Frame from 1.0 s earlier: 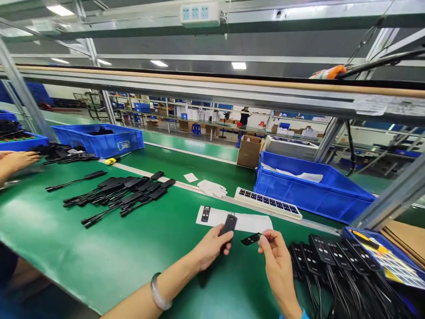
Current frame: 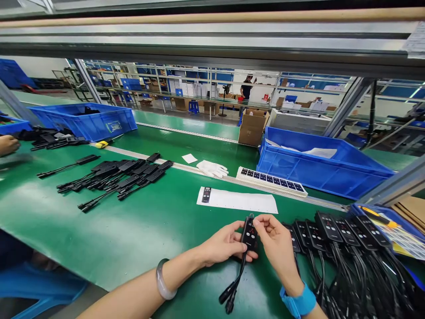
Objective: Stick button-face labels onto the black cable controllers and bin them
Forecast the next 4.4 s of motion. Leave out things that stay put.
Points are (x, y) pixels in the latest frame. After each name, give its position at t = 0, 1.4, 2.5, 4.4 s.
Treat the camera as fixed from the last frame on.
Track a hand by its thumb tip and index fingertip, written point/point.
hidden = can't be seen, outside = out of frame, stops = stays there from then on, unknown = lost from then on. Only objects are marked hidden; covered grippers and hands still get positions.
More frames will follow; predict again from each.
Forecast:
black cable controller: (247, 244) (242, 235) (286, 233) hidden
black button-face label: (250, 233) (243, 225) hidden hidden
left hand: (252, 251)/(253, 231) (243, 223)/(245, 225) (242, 232)/(239, 212) (176, 193)/(175, 181)
right hand: (255, 220)/(255, 223) (236, 237)/(242, 218) (291, 233)/(288, 219) unknown

